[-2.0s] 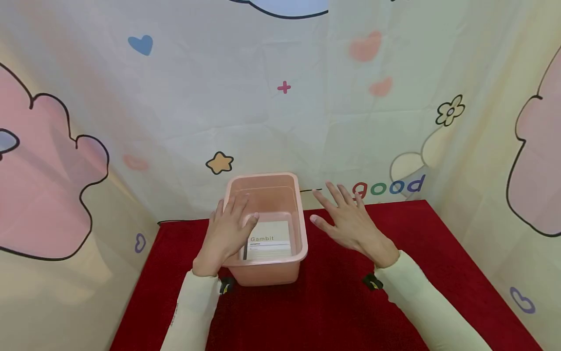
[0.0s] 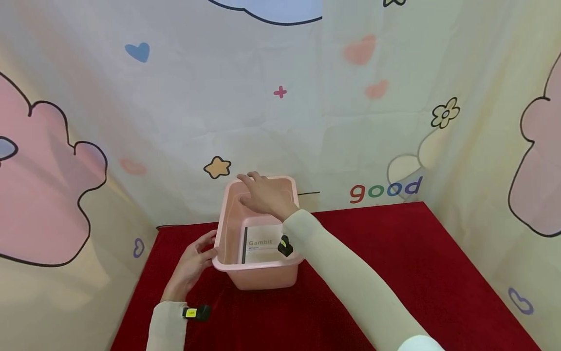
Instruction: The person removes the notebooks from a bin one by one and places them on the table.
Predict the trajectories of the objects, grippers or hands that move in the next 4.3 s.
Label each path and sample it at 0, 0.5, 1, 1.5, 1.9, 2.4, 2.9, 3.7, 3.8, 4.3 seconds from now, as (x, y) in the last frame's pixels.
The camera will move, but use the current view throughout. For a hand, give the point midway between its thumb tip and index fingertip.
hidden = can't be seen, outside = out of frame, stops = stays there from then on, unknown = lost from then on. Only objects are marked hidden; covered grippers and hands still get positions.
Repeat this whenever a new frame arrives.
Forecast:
white Gambit notebook: (264, 247) (264, 247) (264, 247) (264, 247) (258, 247) (257, 243) (257, 243) (259, 236) (257, 230) (257, 194)

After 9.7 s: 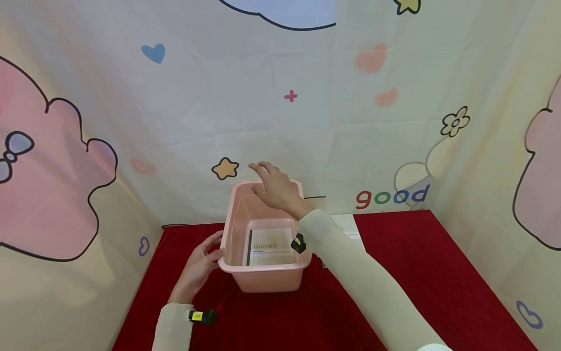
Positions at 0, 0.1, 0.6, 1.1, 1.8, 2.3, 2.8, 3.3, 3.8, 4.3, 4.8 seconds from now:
white Gambit notebook: (271, 250) (271, 250) (271, 250) (271, 250) (271, 250) (263, 252) (264, 248) (262, 246) (263, 244) (265, 246) (266, 237)
right hand: (257, 175) (256, 180) (261, 198) (265, 214) (262, 231) (263, 234) (262, 222) (259, 216) (256, 214) (260, 218) (255, 207)

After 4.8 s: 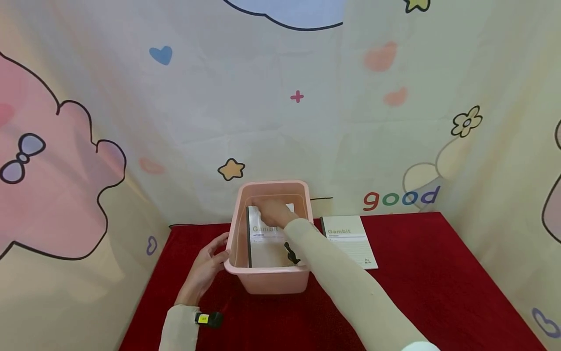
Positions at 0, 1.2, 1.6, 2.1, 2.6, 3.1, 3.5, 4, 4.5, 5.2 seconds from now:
white Gambit notebook: (272, 239) (282, 193) (313, 176) (368, 194) (411, 228) (418, 240) (410, 238) (407, 235) (396, 240) (396, 240)
right hand: (261, 208) (278, 161) (321, 140) (380, 157) (402, 188) (398, 202) (392, 203) (386, 199) (382, 199) (368, 197)

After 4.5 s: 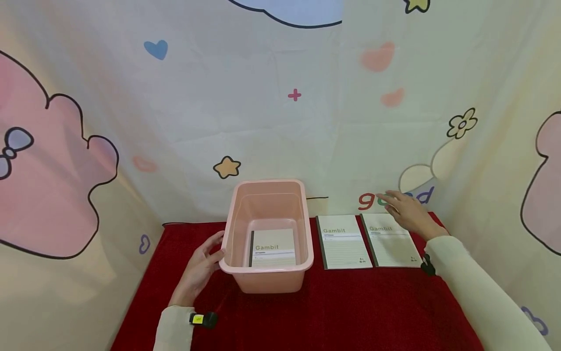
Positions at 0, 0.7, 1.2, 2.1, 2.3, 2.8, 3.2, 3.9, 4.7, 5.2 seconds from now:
right hand: (378, 199) (364, 197) (338, 191) (278, 178) (266, 176) (258, 171) (258, 185) (256, 220) (263, 237) (263, 227)

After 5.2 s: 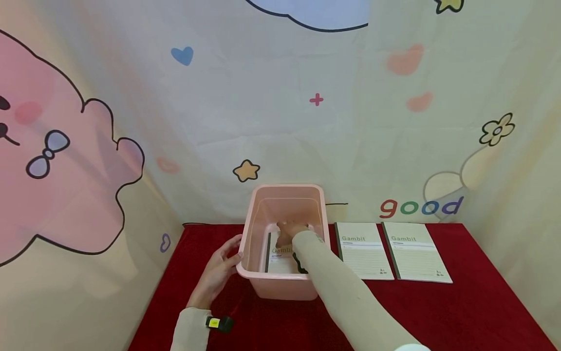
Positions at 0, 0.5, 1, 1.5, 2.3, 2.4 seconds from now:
white Gambit notebook: (283, 256) (283, 253) (287, 254) (297, 247) (300, 206) (301, 200)
right hand: (280, 232) (278, 227) (284, 224) (282, 211) (294, 172) (297, 166)

